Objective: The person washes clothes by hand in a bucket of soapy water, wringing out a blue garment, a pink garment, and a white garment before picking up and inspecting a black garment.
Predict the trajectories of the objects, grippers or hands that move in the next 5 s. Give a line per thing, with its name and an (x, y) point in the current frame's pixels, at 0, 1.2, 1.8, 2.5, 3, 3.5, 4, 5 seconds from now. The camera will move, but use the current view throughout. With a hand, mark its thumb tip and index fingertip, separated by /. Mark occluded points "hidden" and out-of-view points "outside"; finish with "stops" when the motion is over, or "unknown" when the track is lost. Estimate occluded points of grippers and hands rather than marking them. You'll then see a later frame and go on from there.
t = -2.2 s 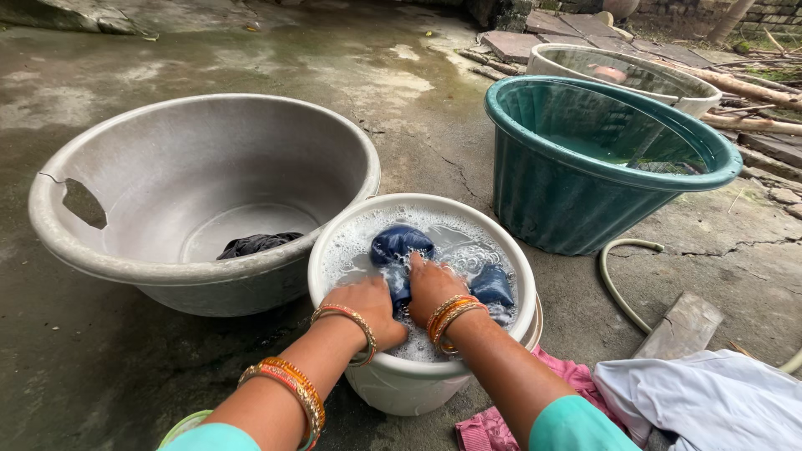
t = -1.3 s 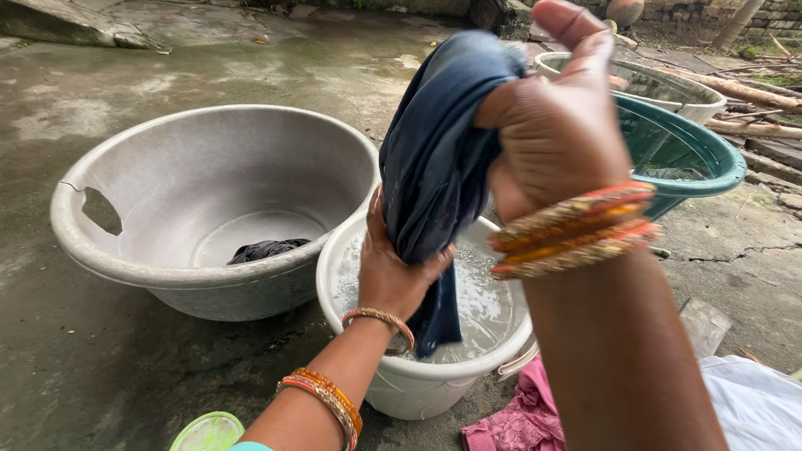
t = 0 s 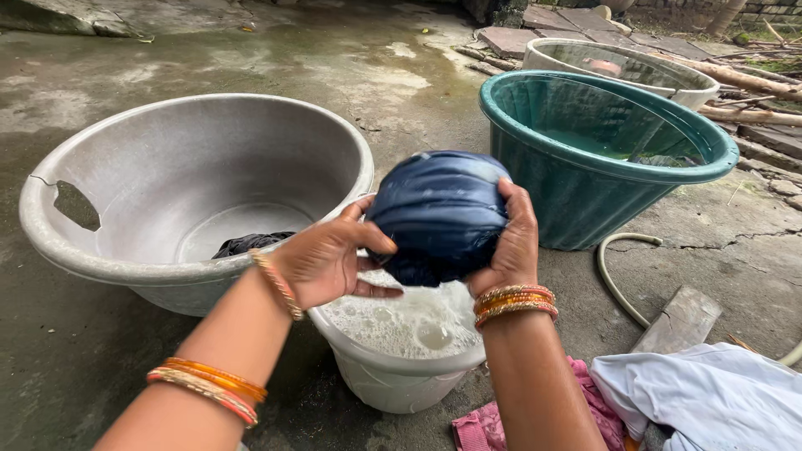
dark blue garment: (439, 215) (415, 231) (272, 194) (281, 230) stops
pink garment with lace sleeves: (489, 426) (489, 426) (489, 426) (489, 426) (489, 426) (560, 407) (617, 404) outside
left hand: (387, 235)/(395, 196) (391, 191)/(369, 191) (225, 145)/(246, 161) (433, 152)/(436, 192) (595, 318)/(580, 318) outside/(530, 439) outside/(546, 384) (588, 338)/(582, 337)
right hand: (507, 178)/(476, 177) (439, 203)/(418, 205) (310, 154)/(285, 168) (428, 167)/(413, 172) (572, 328)/(553, 325) outside/(544, 440) (570, 367)/(575, 354) (646, 303)/(639, 273)

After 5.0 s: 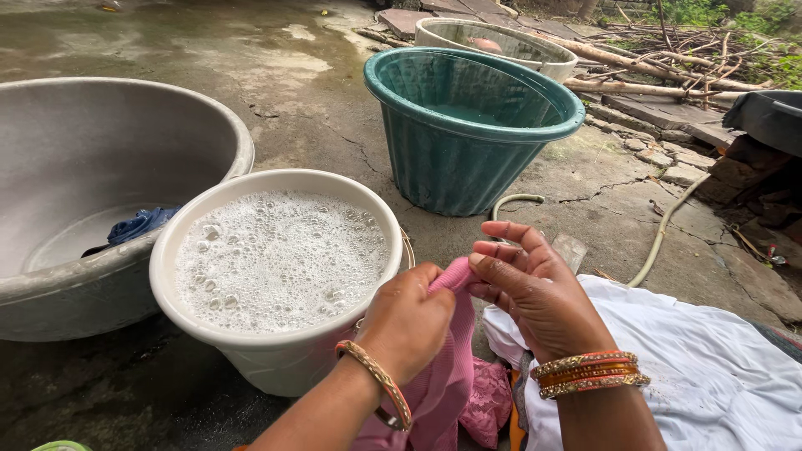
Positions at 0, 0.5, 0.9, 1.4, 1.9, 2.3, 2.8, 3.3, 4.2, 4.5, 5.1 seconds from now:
pink garment with lace sleeves: (441, 370) (427, 374) (424, 379) (427, 387) (444, 384) (467, 449) (504, 355) (452, 373) (452, 383) (440, 384) (486, 388)
left hand: (444, 294)/(446, 295) (416, 271)/(443, 287) (411, 277)/(421, 290) (414, 297)/(427, 305) (428, 265)/(440, 269) (529, 361)/(549, 372) (477, 382)/(466, 340) (405, 256)/(398, 257) (417, 314)/(432, 304) (443, 336)/(443, 305) (480, 341)/(457, 327)
right hand: (483, 253)/(487, 228) (433, 294)/(432, 294) (421, 310)/(413, 306) (444, 303)/(443, 312) (463, 315)/(448, 308) (450, 333)/(438, 322) (441, 308)/(431, 296) (457, 353)/(444, 339) (465, 338)/(459, 323) (470, 318)/(464, 324) (507, 289)/(496, 296)

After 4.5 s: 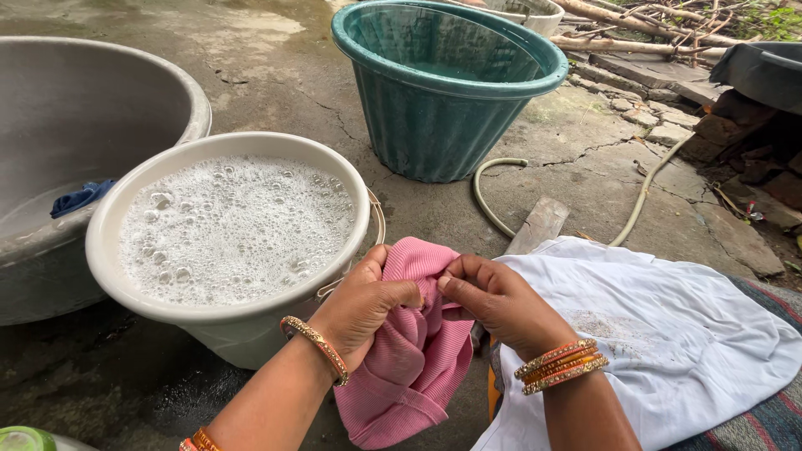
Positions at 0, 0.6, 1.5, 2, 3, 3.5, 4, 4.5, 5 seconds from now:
pink garment with lace sleeves: (407, 345) (456, 346) (418, 336) (412, 375) (423, 333) (427, 364) (393, 368) (384, 371) (392, 363)
left hand: (414, 298)/(414, 266) (453, 300)/(429, 288) (402, 269)/(399, 285) (431, 291)/(424, 307) (415, 316)/(391, 288) (400, 371)/(363, 349) (373, 314)/(392, 284) (361, 320)/(361, 299) (370, 302)/(382, 293)
right hand: (443, 278)/(438, 285) (482, 248)/(471, 255) (433, 286)/(445, 273) (422, 343)/(425, 335) (504, 247)/(495, 256) (485, 249)/(477, 257) (437, 255)/(428, 255) (392, 347)/(402, 332) (415, 327)/(410, 312)

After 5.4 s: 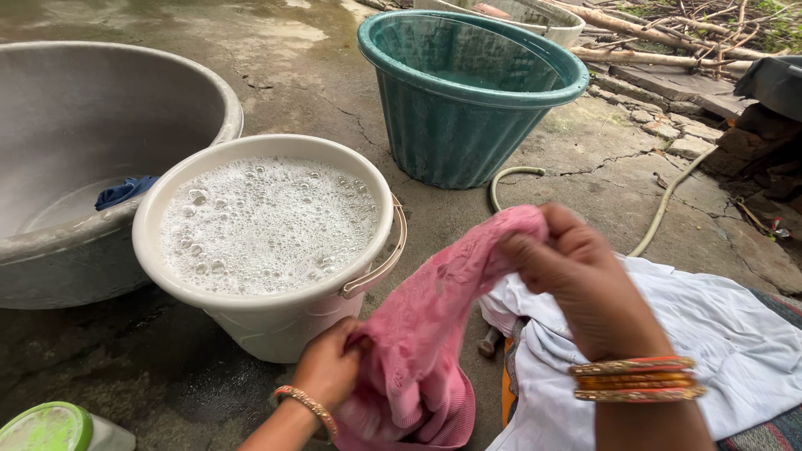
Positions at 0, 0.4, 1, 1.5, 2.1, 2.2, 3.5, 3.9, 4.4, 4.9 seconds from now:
pink garment with lace sleeves: (420, 338) (416, 332) (410, 371) (408, 365) (380, 358) (380, 357) (405, 351) (445, 360) (424, 362) (399, 376)
left hand: (362, 343)/(370, 332) (352, 334)/(360, 329) (399, 283)/(413, 289) (389, 283)/(402, 295) (357, 392)/(353, 391) (356, 420)/(349, 413) (379, 385)/(375, 335) (379, 370)/(353, 318) (387, 315)/(384, 343) (368, 324)/(366, 348)
right hand: (509, 240)/(511, 238) (570, 212)/(601, 210) (426, 319)/(425, 292) (437, 288)/(437, 286) (384, 426)/(392, 369) (384, 423)/(373, 376) (467, 300)/(463, 299) (492, 270)/(477, 277) (428, 308)/(461, 272) (425, 361)/(451, 339)

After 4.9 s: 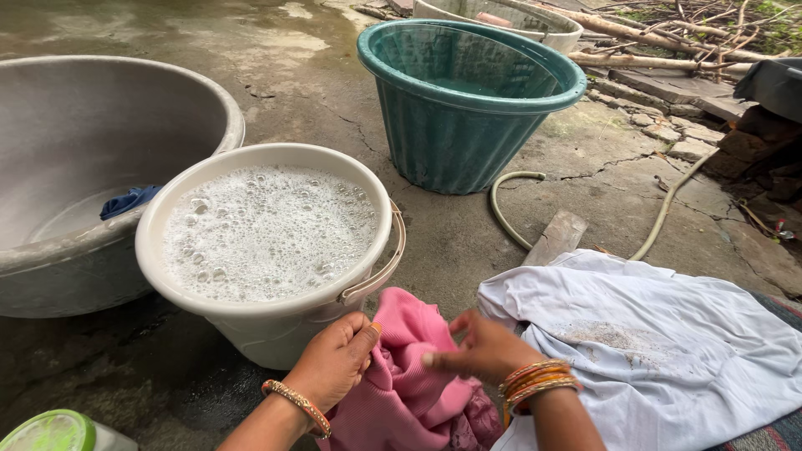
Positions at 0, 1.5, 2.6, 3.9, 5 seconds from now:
pink garment with lace sleeves: (407, 376) (422, 371) (422, 363) (440, 354) (443, 244)
left hand: (377, 325)/(375, 348) (395, 361)/(388, 353) (383, 340)/(373, 326) (411, 330)/(402, 316) (475, 392)/(377, 210)
right hand: (433, 362)/(459, 340) (427, 304)/(405, 312) (441, 313)/(418, 311) (463, 307)/(436, 298) (462, 99)/(426, 118)

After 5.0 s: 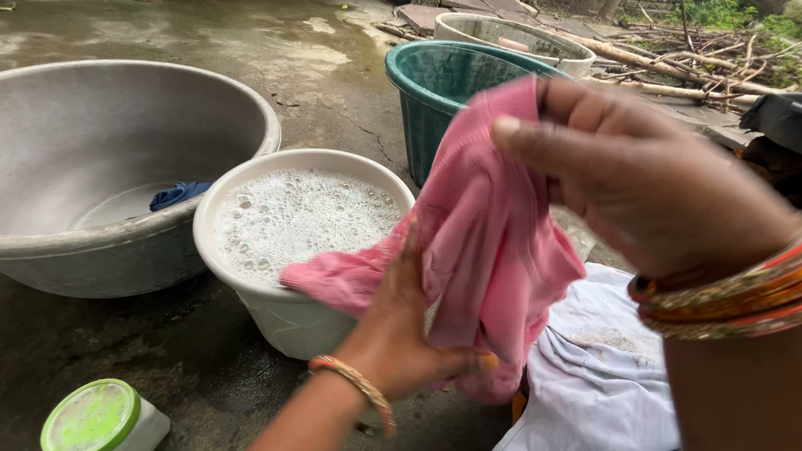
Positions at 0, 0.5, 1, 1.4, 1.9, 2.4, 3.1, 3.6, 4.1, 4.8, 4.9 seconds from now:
pink garment with lace sleeves: (482, 244) (399, 74) (333, 195) (317, 224) (324, 232) (328, 250) (349, 123) (320, 224) (331, 246) (329, 190) (338, 169)
left hand: (500, 373)/(417, 215) (350, 52)/(341, 8) (304, 255)/(298, 167) (281, 290)/(304, 229) (267, 284)/(281, 281) (276, 283)/(277, 277) (343, 206)/(339, 176) (284, 214)/(273, 187) (301, 271)/(312, 236) (320, 153)/(312, 134) (319, 136)/(309, 118)
right hand: (518, 133)/(482, 143) outside (357, 156)/(353, 112) (334, 274)/(330, 238) (345, 273)/(353, 262) (341, 263)/(322, 252) outside/(354, 3) (346, 193)/(354, 177) (368, 283)/(365, 268) (306, 255)/(308, 248) (305, 250)/(314, 253)

